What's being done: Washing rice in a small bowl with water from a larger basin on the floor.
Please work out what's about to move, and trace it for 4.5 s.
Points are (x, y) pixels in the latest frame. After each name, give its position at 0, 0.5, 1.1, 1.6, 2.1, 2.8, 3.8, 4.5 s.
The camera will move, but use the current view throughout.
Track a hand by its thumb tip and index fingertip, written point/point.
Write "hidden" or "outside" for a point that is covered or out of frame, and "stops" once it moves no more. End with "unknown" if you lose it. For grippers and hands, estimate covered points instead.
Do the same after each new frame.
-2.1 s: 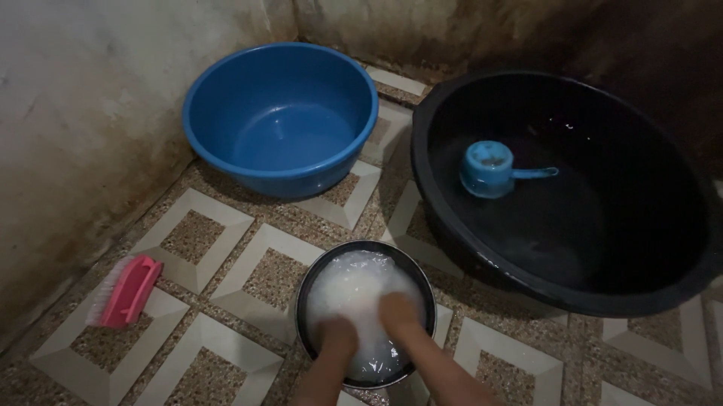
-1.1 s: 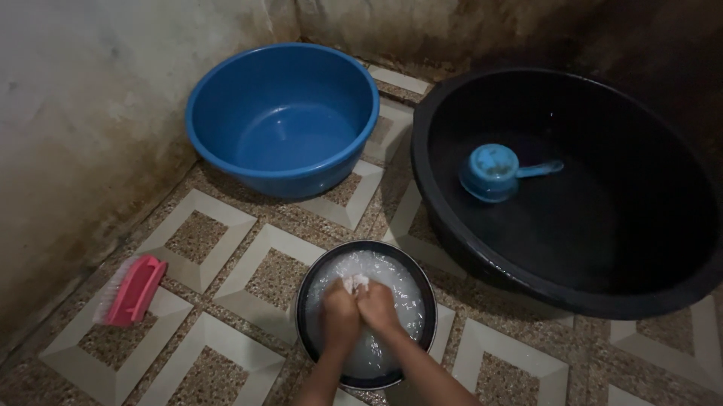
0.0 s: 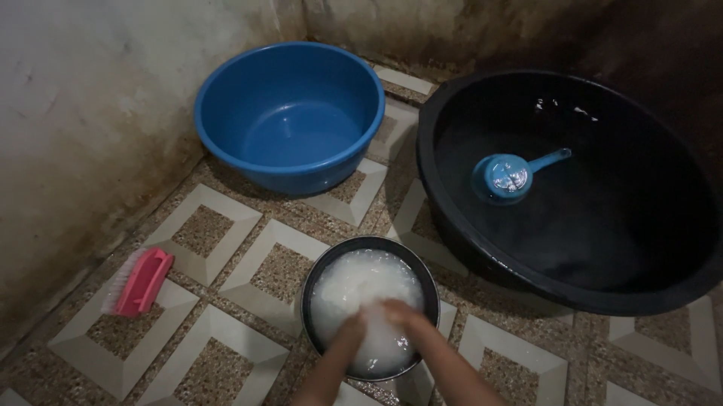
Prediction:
left hand: (365, 327)/(363, 323) (354, 296)/(353, 302) (344, 303)/(342, 297) (363, 313)/(359, 315) (359, 305)/(354, 305) (352, 297)/(347, 286) (363, 308)/(362, 313) (359, 277)/(340, 267)
right hand: (379, 307)/(382, 307) (360, 279)/(363, 292) (378, 303)/(362, 289) (375, 304)/(385, 308) (365, 296)/(372, 279) (347, 304)/(339, 283) (363, 303)/(379, 293) (358, 291)/(353, 291)

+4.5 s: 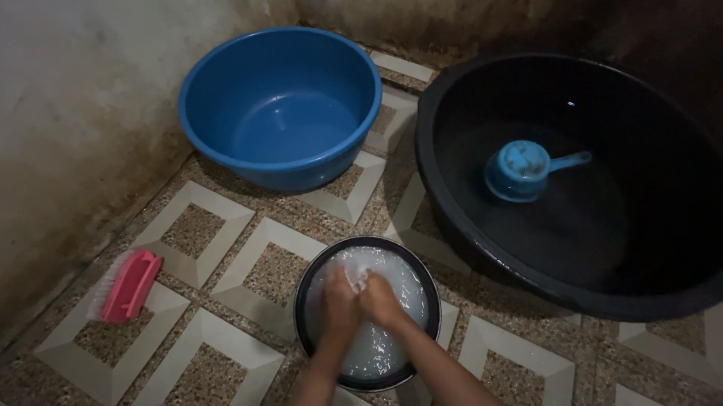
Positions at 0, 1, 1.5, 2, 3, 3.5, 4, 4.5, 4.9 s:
left hand: (360, 277)/(340, 266) (364, 310)/(360, 312) (353, 274)/(353, 283) (360, 292)/(353, 284) (355, 281)/(357, 285) (352, 286)/(350, 273) (350, 315)/(346, 314) (374, 306)/(368, 312) (355, 294)/(350, 298)
right hand: (360, 290)/(354, 290) (374, 303)/(375, 302) (368, 262)/(367, 285) (389, 296)/(381, 282) (364, 282)/(372, 266) (356, 289)/(347, 291) (384, 308)/(383, 309) (370, 298)/(370, 299) (363, 285)/(360, 280)

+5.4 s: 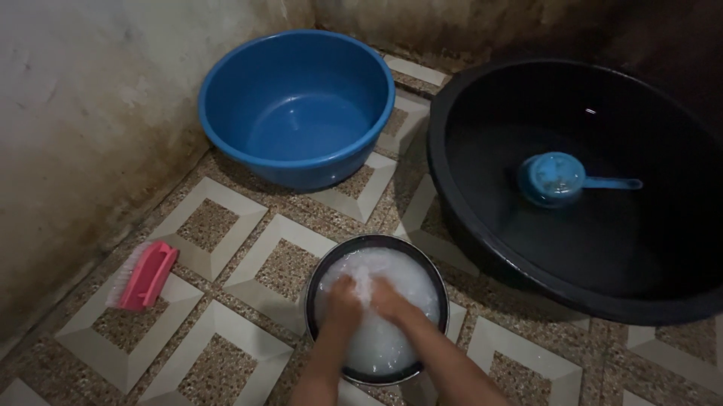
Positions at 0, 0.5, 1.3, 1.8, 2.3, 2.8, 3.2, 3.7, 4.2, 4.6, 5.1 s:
left hand: (356, 290)/(355, 283) (365, 305)/(363, 301) (358, 287)/(353, 289) (356, 287)/(354, 272) (371, 308)/(367, 302) (363, 296)/(353, 286) (360, 270)/(354, 272) (364, 301)/(363, 292) (370, 301)/(364, 308) (360, 297)/(354, 292) (360, 275)/(357, 267)
right hand: (360, 295)/(353, 291) (381, 306)/(379, 302) (371, 286)/(374, 285) (373, 295)/(365, 290) (397, 306)/(402, 308) (382, 291)/(387, 289) (374, 265)/(373, 265) (373, 291)/(375, 290) (378, 293)/(380, 301) (369, 288)/(370, 275) (372, 274)/(375, 263)

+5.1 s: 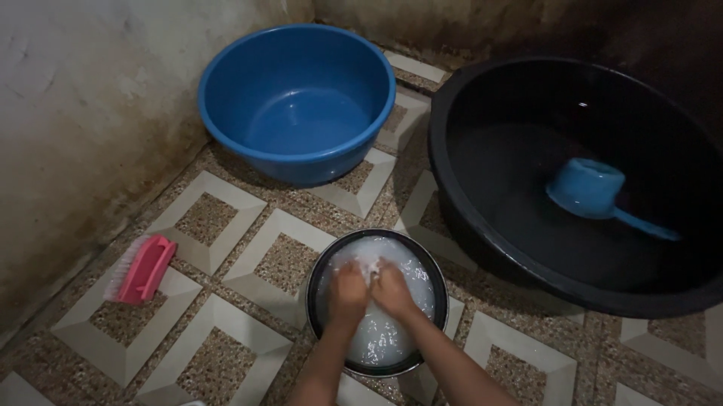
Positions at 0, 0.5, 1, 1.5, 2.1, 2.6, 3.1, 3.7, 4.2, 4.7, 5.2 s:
left hand: (361, 276)/(358, 268) (363, 305)/(362, 301) (361, 322)/(364, 321) (358, 275)/(351, 267) (362, 297)/(363, 292) (372, 301)/(354, 309) (361, 282)/(355, 285) (362, 299)/(354, 283) (396, 292)/(397, 266) (340, 304)/(377, 260) (378, 284)/(376, 266)
right hand: (373, 274)/(377, 263) (391, 300)/(390, 295) (372, 305)/(373, 296) (362, 271)/(365, 276) (384, 305)/(379, 300) (369, 308)/(368, 311) (369, 280)/(372, 283) (395, 310)/(389, 300) (433, 296)/(417, 280) (414, 282)/(419, 238) (416, 281)/(437, 239)

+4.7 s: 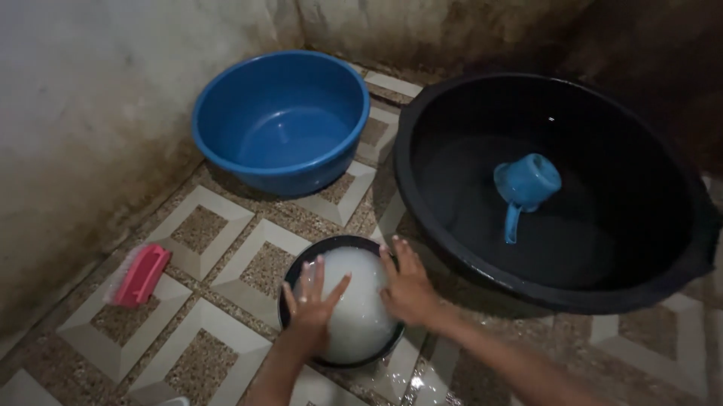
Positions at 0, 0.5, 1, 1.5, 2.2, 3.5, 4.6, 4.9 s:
small black metal bowl of rice: (343, 301) (338, 304) (342, 305) (355, 311) (366, 311) (384, 309) (391, 311) (391, 311)
left hand: (312, 313)/(348, 269) (348, 292)/(348, 274) (285, 293)/(272, 279) (295, 294)/(288, 279) (312, 296)/(304, 280) (344, 295)/(333, 276) (366, 286)/(353, 286) (378, 271)/(363, 261)
right hand: (382, 289)/(385, 246) (384, 288)/(405, 247) (396, 305)/(392, 312) (407, 310)/(401, 308) (431, 290)/(413, 300) (434, 299)/(422, 300) (438, 299)/(432, 305) (442, 301)/(432, 304)

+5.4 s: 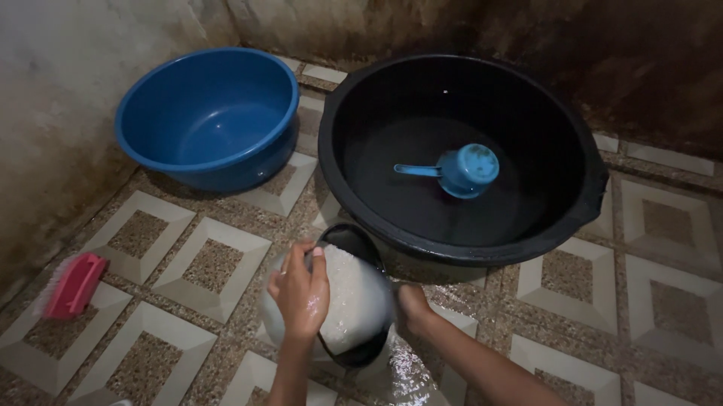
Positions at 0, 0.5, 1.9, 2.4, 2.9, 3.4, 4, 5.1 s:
left hand: (318, 252)/(313, 247) (314, 250)/(310, 245) (328, 248)/(323, 243) (332, 249)/(327, 243) (333, 249)/(328, 243) (338, 251)/(330, 243) (341, 252)/(333, 245) (317, 251)/(309, 246)

